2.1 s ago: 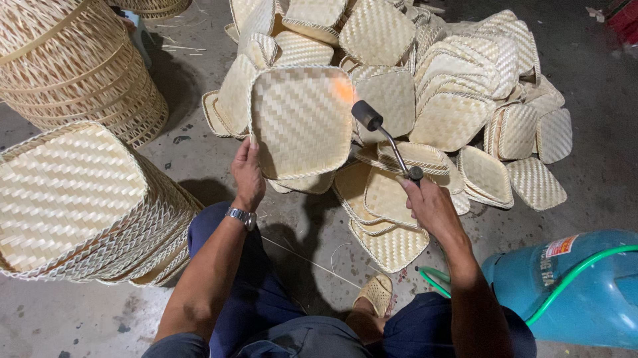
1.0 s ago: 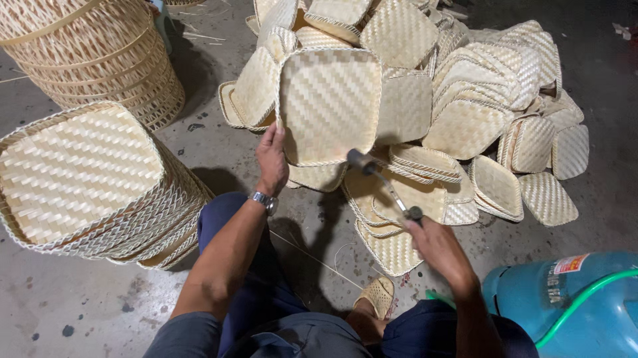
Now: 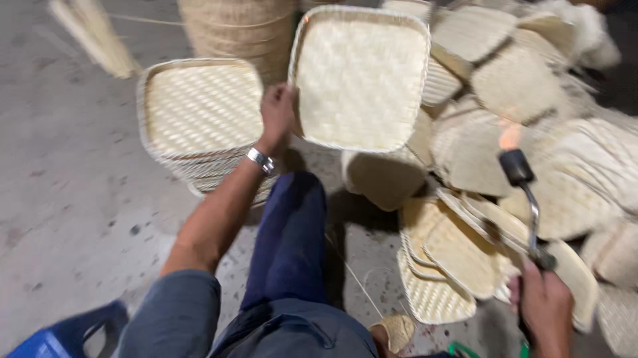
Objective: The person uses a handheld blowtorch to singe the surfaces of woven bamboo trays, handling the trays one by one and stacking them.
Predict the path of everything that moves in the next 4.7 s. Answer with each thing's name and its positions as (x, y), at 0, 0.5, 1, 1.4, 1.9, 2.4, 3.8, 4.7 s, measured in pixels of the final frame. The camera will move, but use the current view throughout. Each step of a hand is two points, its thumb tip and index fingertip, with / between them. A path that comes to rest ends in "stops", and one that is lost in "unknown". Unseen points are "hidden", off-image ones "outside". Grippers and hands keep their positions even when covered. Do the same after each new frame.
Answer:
blowtorch with green hose: (532, 211) (519, 212) (517, 214) (560, 233) (575, 245) (548, 236) (575, 166) outside
square woven bamboo tray: (360, 80) (206, 95) (187, 109) stops
square woven bamboo tray: (385, 175) (385, 175) (385, 175) (385, 175) (407, 176) (411, 171) (465, 173) (526, 197)
left hand: (289, 87)/(293, 88) (149, 97)/(144, 104) (155, 107)/(125, 105) (335, 166)/(334, 150) (369, 172)/(358, 171) (369, 169)/(364, 173) (395, 172)/(399, 168) (343, 220)/(345, 221)
right hand: (528, 262)/(515, 284) (515, 258)/(509, 272) (516, 259)/(509, 276) (550, 274)/(536, 289) (568, 293)/(551, 311) (543, 282)/(530, 300) (534, 208)/(531, 221) (575, 226)/(576, 237)

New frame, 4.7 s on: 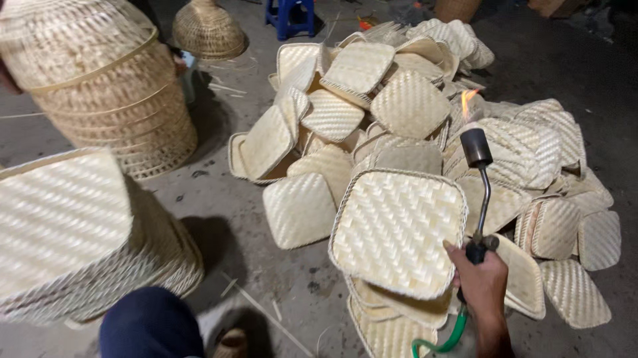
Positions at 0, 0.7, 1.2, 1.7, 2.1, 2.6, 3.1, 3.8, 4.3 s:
blowtorch with green hose: (486, 199) (457, 197) (457, 194) (429, 213) (420, 219) (328, 246) (322, 241) (360, 255) (340, 280)
square woven bamboo tray: (398, 233) (382, 239) (379, 235) (349, 255) (318, 232) (282, 221) (272, 228) (273, 216) (248, 197)
left hand: (251, 299)/(257, 296) (247, 296)/(253, 298) (262, 268)/(272, 269) (280, 242)/(302, 247) (258, 235)/(267, 238) (239, 224)/(246, 218) (237, 230)/(241, 219) (224, 223)/(231, 212) (202, 219)/(212, 208)
right hand: (448, 246)/(455, 255) (432, 247)/(439, 252) (430, 244)/(438, 250) (407, 263)/(415, 275) (417, 258)/(408, 276) (341, 283)/(346, 308) (336, 282)/(343, 302) (372, 292)/(385, 316) (363, 318)/(375, 341)

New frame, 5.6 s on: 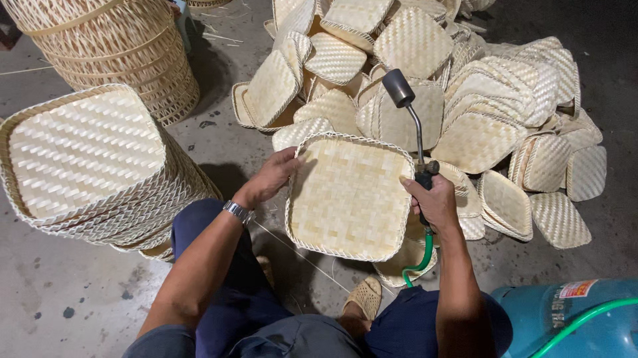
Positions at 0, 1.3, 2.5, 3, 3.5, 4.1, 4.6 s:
blowtorch with green hose: (418, 131) (391, 157) (379, 163) (417, 123) (410, 129) (409, 166) (375, 162)
square woven bamboo tray: (350, 197) (306, 140) (284, 115) (323, 168) (344, 193) (332, 167) (300, 138)
left hand: (305, 156)/(313, 155) (254, 145)/(259, 139) (233, 145)/(236, 139) (271, 144)/(277, 143) (316, 149)/(308, 136) (317, 165)/(320, 154) (280, 135)/(282, 137)
right hand: (403, 179)/(411, 186) (401, 194)/(413, 208) (390, 194)/(398, 203) (401, 172)/(414, 183) (389, 182)/(401, 185) (410, 197)/(412, 218) (387, 198)/(389, 219)

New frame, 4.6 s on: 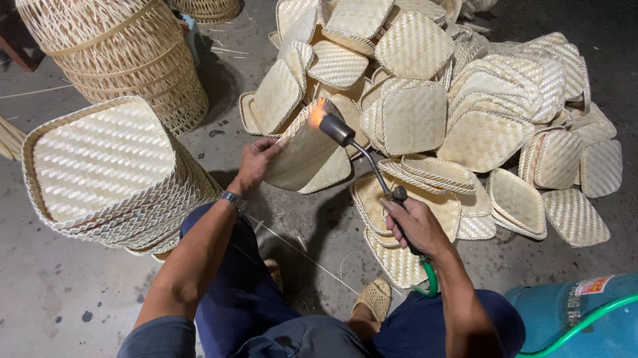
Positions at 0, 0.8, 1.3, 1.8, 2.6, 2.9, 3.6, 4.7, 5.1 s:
blowtorch with green hose: (375, 167) (389, 163) (384, 168) (379, 180) (346, 155) (344, 180) (376, 176) (410, 148) (412, 148)
square woven bamboo tray: (302, 147) (306, 134) (296, 126) (274, 108) (311, 135) (286, 118) (272, 115) (250, 56) (95, 110)
left hand: (282, 145)/(284, 147) (261, 142)/(266, 141) (246, 141)/(255, 140) (223, 129)/(232, 116) (268, 145)/(275, 137) (253, 135)/(260, 127) (217, 130)/(228, 118) (225, 105)/(225, 98) (117, 150)/(115, 153)
right hand: (387, 202)/(391, 223) (393, 197)/(399, 220) (394, 203)/(400, 225) (393, 213)/(400, 233) (365, 189)/(379, 210) (364, 211)/(379, 229) (394, 207)/(402, 227) (430, 190)/(430, 205) (429, 188)/(431, 203)

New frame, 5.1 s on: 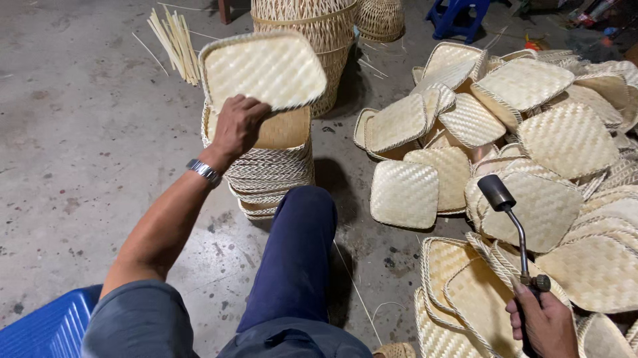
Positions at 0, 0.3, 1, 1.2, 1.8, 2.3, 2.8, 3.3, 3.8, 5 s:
blowtorch with green hose: (520, 237) (515, 235) (553, 245) (570, 256) (572, 258) (540, 250) (494, 235) (513, 255) (522, 255) (488, 252)
square woven bamboo tray: (262, 72) (259, 102) (255, 105) (243, 108) stops
square woven bamboo tray: (405, 194) (405, 194) (405, 194) (405, 194) (408, 185) (415, 191) (453, 177) (431, 173) (425, 162) (435, 156)
left hand: (271, 111)/(267, 112) (250, 141)/(256, 137) (231, 158)/(249, 143) (283, 159)/(289, 135) (377, 173)/(368, 180) (381, 183)/(382, 190) (415, 167)/(417, 168) (391, 150)/(394, 149) (371, 134)/(377, 138) (376, 137)/(386, 142)
right hand: (519, 286)/(513, 302) (513, 284)/(507, 298) (541, 292)/(532, 306) (555, 297)/(541, 313) (555, 301)/(540, 319) (527, 288)/(519, 305) (499, 283)/(492, 305) (508, 298)/(502, 324) (518, 302)/(510, 327) (486, 293)/(478, 315)

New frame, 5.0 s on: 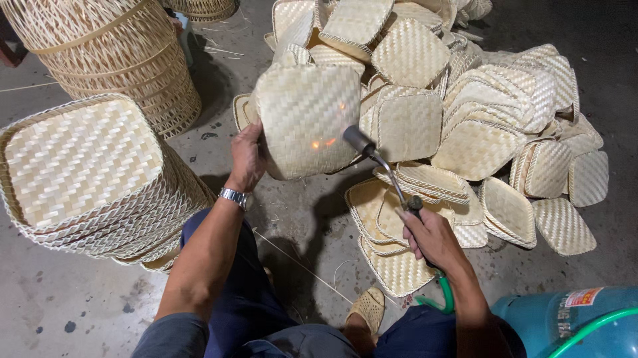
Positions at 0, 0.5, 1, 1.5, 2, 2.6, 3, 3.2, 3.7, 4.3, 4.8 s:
blowtorch with green hose: (392, 179) (397, 180) (365, 188) (361, 187) (369, 166) (373, 127) (429, 123) (436, 123) (385, 179) (387, 180) (409, 160)
square woven bamboo tray: (308, 119) (277, 99) (271, 102) (283, 107) (311, 140) (333, 177) (341, 151) (341, 139) (282, 81) (284, 88) (307, 115)
left hand: (255, 122)/(268, 123) (225, 119)/(236, 109) (226, 128)/(241, 118) (235, 127)/(245, 117) (277, 126)/(282, 141) (348, 166)/(340, 156) (274, 173)/(295, 180) (286, 173)/(309, 168) (237, 119)/(246, 110) (233, 120)/(242, 116) (248, 122)/(255, 125)
right hand: (403, 214)/(407, 234) (408, 219)/(413, 240) (383, 226)/(387, 244) (385, 223)/(385, 238) (390, 205)/(394, 220) (375, 183)/(381, 178) (410, 172)/(415, 171) (417, 168)/(418, 168) (404, 213)/(401, 234) (403, 212)/(404, 235) (420, 193)/(420, 215)

